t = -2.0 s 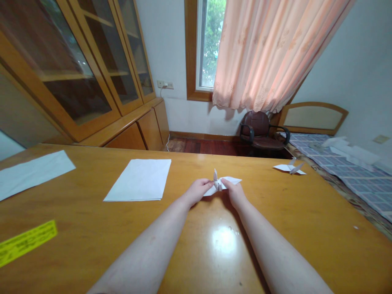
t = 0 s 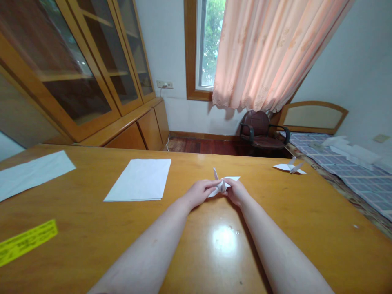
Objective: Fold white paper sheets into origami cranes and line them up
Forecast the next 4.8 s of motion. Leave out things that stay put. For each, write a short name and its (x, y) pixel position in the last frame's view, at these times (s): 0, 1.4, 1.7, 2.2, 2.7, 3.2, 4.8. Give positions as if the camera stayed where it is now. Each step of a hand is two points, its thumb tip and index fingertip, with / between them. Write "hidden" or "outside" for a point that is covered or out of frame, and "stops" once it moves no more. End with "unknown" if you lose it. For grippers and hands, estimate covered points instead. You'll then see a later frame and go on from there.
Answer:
white origami crane: (222, 185) (221, 180) (216, 176) (218, 178) (261, 159) (262, 163) (265, 164)
left hand: (216, 189)/(223, 182) (213, 184)/(218, 177) (210, 179)/(210, 172) (210, 179)/(205, 166) (205, 176)/(201, 168) (207, 177)/(203, 169) (129, 179)/(117, 179)
right hand: (224, 180)/(222, 182) (228, 174)/(223, 176) (237, 173)/(234, 173) (224, 180)/(224, 185) (267, 162)/(265, 166) (268, 164)/(267, 167) (240, 176)/(240, 180)

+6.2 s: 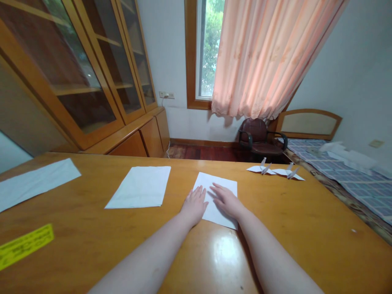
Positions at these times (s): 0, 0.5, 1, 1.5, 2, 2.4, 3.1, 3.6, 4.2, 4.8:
square white paper sheet: (214, 198) (214, 198) (215, 198) (215, 202) (214, 200) (210, 189) (208, 183) (207, 182) (208, 184) (217, 188)
left hand: (205, 202)/(206, 190) (211, 207)/(205, 189) (200, 199)/(197, 182) (195, 195)/(200, 186) (196, 200)/(200, 199) (191, 188)/(194, 188) (191, 189)/(191, 190) (189, 189)/(188, 186) (188, 189)/(186, 180) (200, 197)/(200, 180)
right hand: (216, 198)/(212, 187) (216, 194)/(220, 182) (222, 191)/(226, 180) (222, 192)/(223, 182) (223, 190)/(224, 182) (232, 181)/(224, 185) (224, 190)/(221, 190) (225, 189)/(229, 194) (225, 191)/(229, 194) (210, 201)/(209, 188)

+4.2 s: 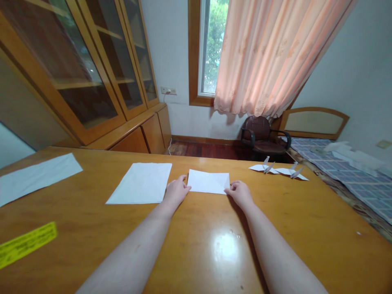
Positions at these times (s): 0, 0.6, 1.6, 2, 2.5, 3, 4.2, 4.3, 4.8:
square white paper sheet: (209, 182) (218, 186) (211, 190) (211, 191) (210, 191) (209, 191) (213, 185) (214, 182) (215, 180)
left hand: (189, 187)/(187, 177) (201, 195)/(201, 178) (208, 199)/(207, 186) (200, 194)/(196, 182) (188, 186)/(186, 178) (196, 192)/(194, 181) (195, 188)/(189, 174) (195, 186)/(190, 173) (199, 189)/(199, 185)
right hand: (227, 189)/(231, 193) (211, 199)/(210, 186) (214, 196)/(215, 183) (221, 190)/(226, 179) (227, 186)/(237, 179) (227, 187)/(230, 182) (229, 183)/(228, 182) (230, 181)/(229, 179) (232, 180)/(230, 178)

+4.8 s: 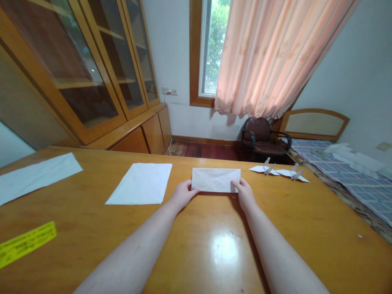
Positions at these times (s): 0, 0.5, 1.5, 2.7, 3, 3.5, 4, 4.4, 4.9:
square white paper sheet: (216, 180) (206, 178) (209, 179) (212, 181) stops
left hand: (200, 190)/(199, 186) (191, 190)/(200, 186) (190, 184)/(184, 169) (193, 188)/(191, 183) (193, 190)/(187, 175) (204, 196)/(206, 183) unknown
right hand: (233, 181)/(231, 179) (227, 185)/(233, 173) (223, 192)/(219, 192) (226, 191)/(229, 192) (227, 192)/(234, 192) (229, 192)/(233, 179) (211, 200)/(209, 185) (222, 188)/(226, 178) (224, 187)/(227, 178)

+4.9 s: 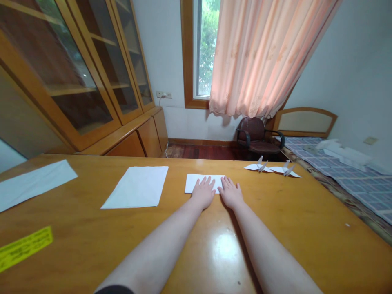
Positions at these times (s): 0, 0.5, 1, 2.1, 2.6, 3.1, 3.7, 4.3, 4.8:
left hand: (214, 190)/(213, 179) (190, 187)/(186, 178) (191, 189)/(185, 180) (193, 190)/(190, 178) (193, 190)/(188, 178) unknown
right hand: (219, 187)/(222, 178) (219, 187)/(222, 178) (219, 188)/(224, 178) (220, 190)/(222, 179) (221, 190)/(223, 180) (223, 186)/(222, 183) (221, 187)/(221, 175) (220, 194)/(213, 186) (221, 190)/(220, 180)

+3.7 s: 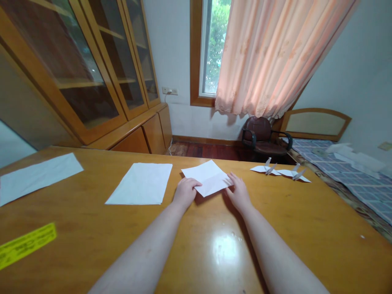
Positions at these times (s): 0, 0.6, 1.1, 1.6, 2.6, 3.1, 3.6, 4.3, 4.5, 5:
square white paper sheet: (207, 177) (211, 184) (211, 181) stops
left hand: (193, 188)/(202, 186) (201, 198)/(205, 182) (196, 190)/(199, 179) (198, 186)/(192, 173) (189, 185)/(181, 173) (212, 204)/(214, 189) (206, 201)/(201, 187) (197, 193)/(185, 184) (196, 187)/(187, 177) (196, 189)/(193, 175)
right hand: (227, 188)/(227, 175) (225, 195)/(219, 186) (227, 191)/(226, 180) (225, 188)/(229, 181) (230, 188)/(242, 179) (211, 201)/(212, 183) (214, 198)/(225, 185) (223, 192)/(236, 189) (227, 188)/(235, 192) (228, 189)/(230, 186)

